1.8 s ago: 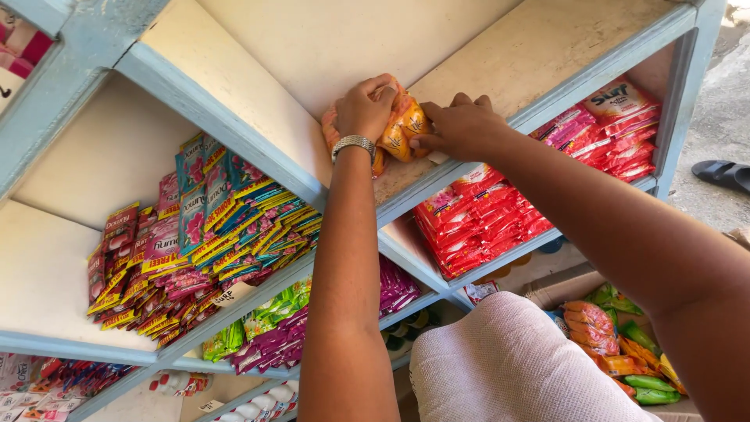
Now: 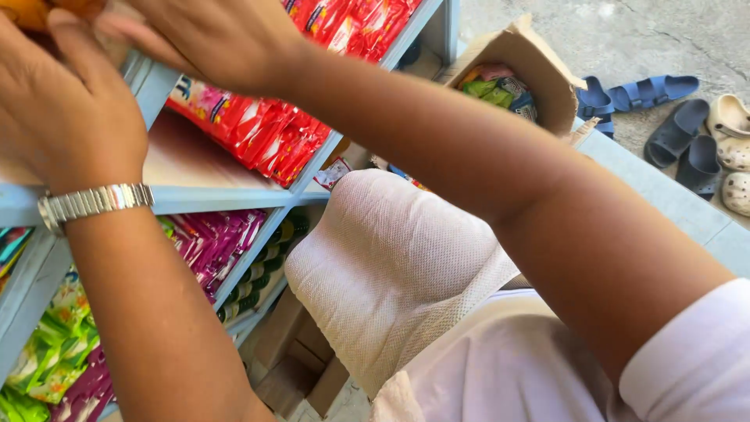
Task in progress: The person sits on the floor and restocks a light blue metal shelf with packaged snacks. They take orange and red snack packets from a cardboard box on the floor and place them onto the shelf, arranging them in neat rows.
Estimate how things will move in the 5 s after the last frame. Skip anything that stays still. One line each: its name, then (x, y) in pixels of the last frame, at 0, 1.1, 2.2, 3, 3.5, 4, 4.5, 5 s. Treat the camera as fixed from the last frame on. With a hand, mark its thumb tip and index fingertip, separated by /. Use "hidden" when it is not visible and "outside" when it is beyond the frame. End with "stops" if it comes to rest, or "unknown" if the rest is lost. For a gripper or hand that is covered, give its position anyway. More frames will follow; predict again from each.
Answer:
orange soap multipack with promo label: (505, 144) (505, 144) (490, 96) (483, 91) (476, 109) (492, 112) (474, 107) (448, 123)
left hand: (70, 53)/(39, 33) (395, 134)/(390, 115) (395, 114)/(389, 109) (408, 103)/(400, 99) (408, 108)/(402, 103) (400, 119)/(396, 112) (389, 131)/(382, 113) (399, 136)/(396, 113)
right hand: (174, 73)/outside (491, 166)/(487, 147) (497, 114)/(527, 86) (475, 110)/(506, 92) (489, 132)/(474, 115) (500, 130)/(509, 101) (507, 129)/(508, 91) (487, 143)/(475, 97)

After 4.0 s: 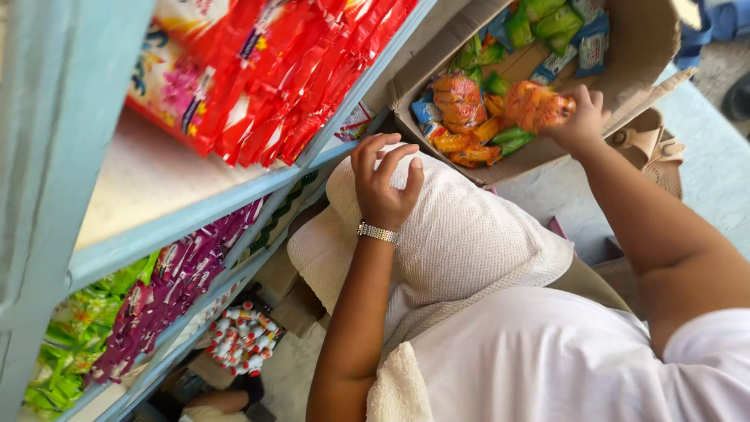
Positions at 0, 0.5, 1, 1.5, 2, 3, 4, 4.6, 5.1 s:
orange soap multipack with promo label: (539, 108) (511, 150) (472, 174) (472, 177) (463, 179) (446, 190) outside outside outside
left hand: (416, 160)/(413, 150) (401, 169)/(395, 150) (415, 151)/(416, 121) (416, 156)/(422, 133) (403, 151)/(416, 134) (400, 161)/(397, 132) unknown
right hand: (543, 134)/(564, 98) (549, 182)/(564, 130) (518, 216)/(517, 156) (530, 184)/(520, 142) (508, 221)/(503, 166) (503, 210)/(499, 166) (306, 297)/(161, 317) unknown

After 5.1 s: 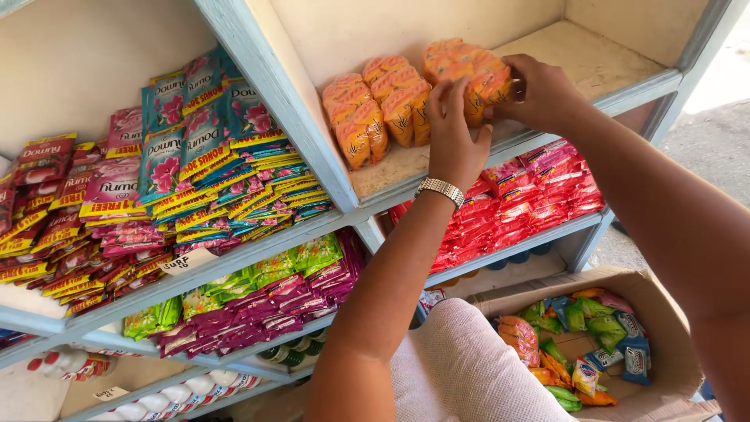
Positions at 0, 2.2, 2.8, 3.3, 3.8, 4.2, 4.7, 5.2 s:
orange soap multipack with promo label: (469, 79) hidden hidden hidden hidden (441, 94) stops
right hand: (492, 114)/(502, 64) outside/(608, 411) (612, 412)/(608, 401) (551, 418)/(545, 401) (529, 386)/(526, 379) (500, 331)/(500, 332) (569, 384)/(568, 395) (561, 347)/(563, 349)

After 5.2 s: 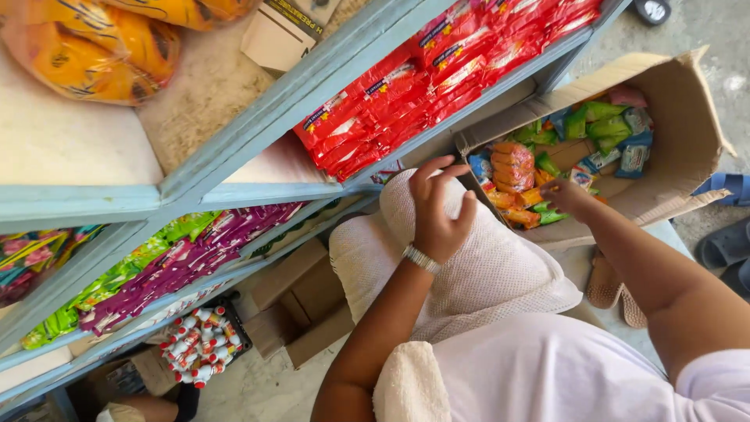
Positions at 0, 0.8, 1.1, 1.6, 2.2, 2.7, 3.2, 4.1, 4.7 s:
orange soap multipack with promo label: (512, 166) (539, 151) (536, 145) (531, 144) (539, 141) (559, 162) (536, 149) (554, 132) (553, 168)
left hand: (468, 194)/(462, 171) (505, 172)/(507, 152) (507, 168)/(506, 150) (504, 164)/(504, 146) (495, 162)/(493, 144) (487, 162)/(487, 142) (486, 164)/(488, 145) (497, 161)/(500, 143) (492, 172)/(494, 154)
right hand: (540, 192)/(542, 191) (532, 162)/(533, 132) (523, 166)/(530, 139) (517, 166)/(526, 140) (523, 176)/(527, 143) (547, 208)/(575, 187) (529, 183)/(552, 177) (517, 193)/(545, 169) (549, 188)/(568, 178)

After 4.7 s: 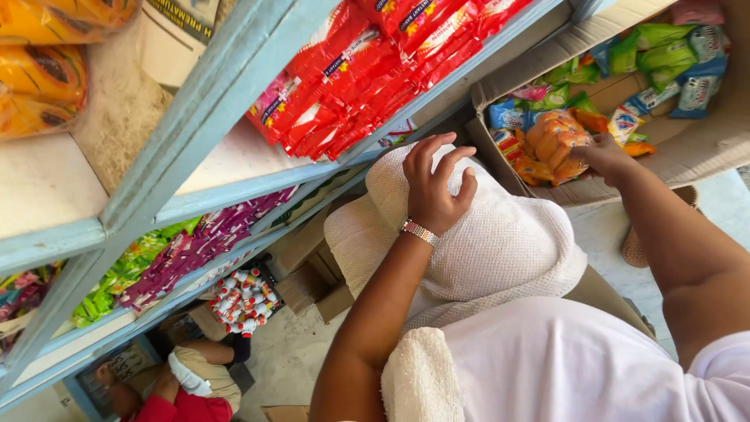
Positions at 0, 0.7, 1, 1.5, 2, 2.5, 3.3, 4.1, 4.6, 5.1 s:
orange soap multipack with promo label: (559, 143) (552, 174) (556, 149) (566, 172) (571, 170) (503, 192) (156, 68) outside outside outside
left hand: (469, 170)/(470, 150) (548, 152)/(520, 124) (527, 162)/(502, 104) (545, 179)/(523, 121) (517, 190)/(531, 143) (443, 233)/(438, 171) (289, 230)/(89, 147) outside outside outside
right hand: (567, 154)/(592, 138) (593, 221)/(586, 179) (587, 218)/(636, 170) (614, 167)/(599, 146) (665, 161)/(675, 139) (601, 213)/(641, 175) (325, 90)/outside unknown

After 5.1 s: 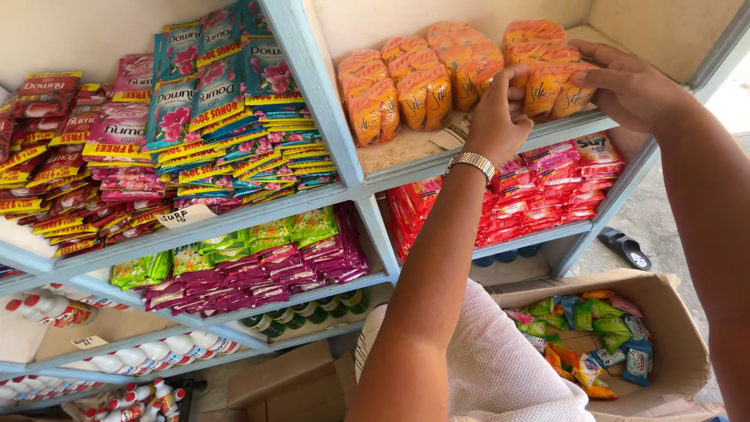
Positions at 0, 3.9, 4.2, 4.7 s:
left hand: (532, 120)/(524, 73) (541, 279)/(554, 247) (544, 296)/(558, 284) (561, 315)/(573, 303)
right hand: (577, 76)/(561, 47) (556, 291)/(552, 273) (579, 364)/(576, 335) (557, 406)/(554, 384)

